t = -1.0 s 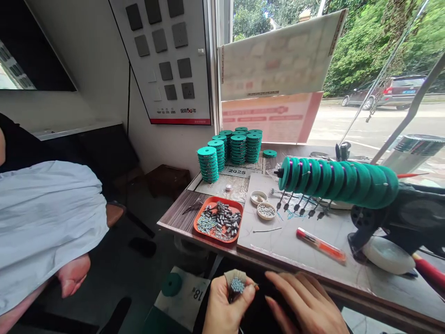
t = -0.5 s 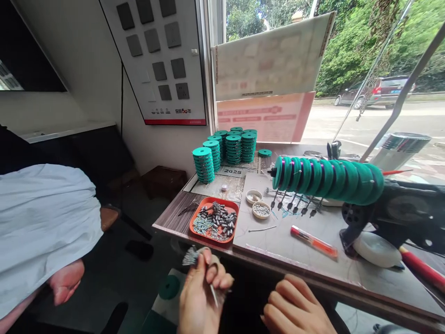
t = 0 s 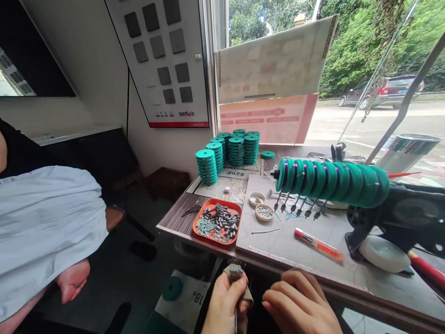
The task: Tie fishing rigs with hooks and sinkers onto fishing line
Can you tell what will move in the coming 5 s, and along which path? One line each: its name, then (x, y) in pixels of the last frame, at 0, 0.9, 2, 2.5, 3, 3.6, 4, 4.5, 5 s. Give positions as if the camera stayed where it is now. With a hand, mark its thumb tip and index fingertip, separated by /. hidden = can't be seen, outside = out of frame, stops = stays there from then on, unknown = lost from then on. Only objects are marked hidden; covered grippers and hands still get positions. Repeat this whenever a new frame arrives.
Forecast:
bundle of wires with blue-grey beads: (236, 273) (240, 277) hidden hidden (248, 276) (247, 275) (248, 277) (240, 272) (245, 273)
left hand: (246, 272)/(243, 281) (249, 278)/(243, 287) (28, 269)/(58, 256) (54, 266)/(77, 254) (260, 282)/(263, 281) (260, 277)/(256, 277) (260, 280)/(257, 278) (252, 272)/(251, 273) (258, 275)/(256, 273)

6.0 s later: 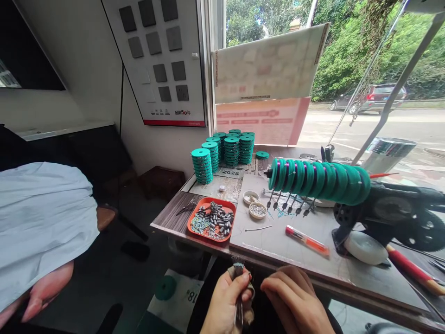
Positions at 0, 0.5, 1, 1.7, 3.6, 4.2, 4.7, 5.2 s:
bundle of wires with blue-grey beads: (238, 270) (238, 271) (236, 275) (228, 268) hidden (227, 267) (223, 274) (222, 271)
bundle of black rubber stoppers on wires: (186, 208) (186, 208) (186, 208) (186, 208) (188, 200) (238, 272) (237, 273) (233, 275)
left hand: (251, 269)/(247, 275) (251, 271)/(246, 279) (250, 273)/(244, 279) (246, 271)/(249, 280) (190, 197)/(189, 198) (251, 273)/(249, 277) (247, 273)/(246, 282) (246, 272)/(246, 283)
right hand: (268, 289)/(264, 295) (263, 293)/(261, 303) (272, 285)/(267, 287) (258, 288)/(264, 311) unknown

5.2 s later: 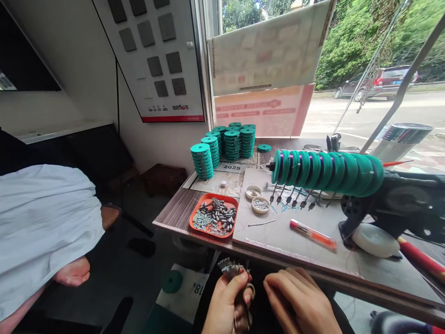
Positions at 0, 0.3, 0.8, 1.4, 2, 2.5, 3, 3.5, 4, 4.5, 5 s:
bundle of wires with blue-grey beads: (225, 267) (225, 268) (229, 272) (231, 276) (226, 271) (165, 205) (190, 219) (224, 239) (229, 256) (233, 260) (247, 277)
bundle of black rubber stoppers on wires: (236, 272) (236, 272) (242, 274) (242, 276) (236, 275) (179, 208) (186, 199) stops
small dark sinker: hidden hidden hidden hidden hidden hidden hidden (244, 251) (253, 268) (253, 268) (259, 285)
left hand: (249, 269)/(249, 279) (250, 270)/(250, 280) (249, 276)/(246, 278) (250, 277)/(246, 274) (246, 274)/(244, 273) (187, 210)/(186, 212) (221, 229)/(224, 231) (243, 248)/(242, 246) (257, 269)/(250, 268) (252, 268)/(253, 269) (259, 281)/(267, 288)
right hand: (272, 286)/(267, 294) (271, 284)/(267, 294) (267, 283)/(263, 288) (267, 280)/(264, 288) (261, 289)/(257, 279) (269, 283)/(267, 294) (268, 283)/(260, 284) (278, 271)/(274, 276) (275, 270)/(270, 277) (268, 278)/(265, 287) (265, 281)/(263, 285)

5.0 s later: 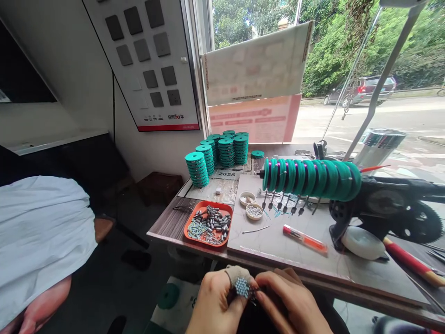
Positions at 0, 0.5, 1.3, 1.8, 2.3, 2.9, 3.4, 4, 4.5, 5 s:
bundle of wires with blue-grey beads: (242, 288) (220, 268) (229, 271) (223, 268) (216, 265) (224, 281) (222, 282) (225, 285) (224, 283) (226, 286)
bunch of metal swivels on wires: hidden hidden hidden (203, 210) (229, 260) (236, 273) (235, 274) (236, 277) stops
left hand: (253, 291)/(261, 298) (246, 292)/(244, 274) (247, 291)/(246, 273) (204, 203)/(204, 202) (241, 268)/(241, 274) (246, 275)/(243, 285) (244, 277)/(242, 289) (246, 281)/(241, 280) (243, 279)/(239, 281) (247, 281)/(242, 281)
right hand: (259, 291)/(258, 295) (260, 301)/(250, 274) (263, 295)/(257, 303) unknown

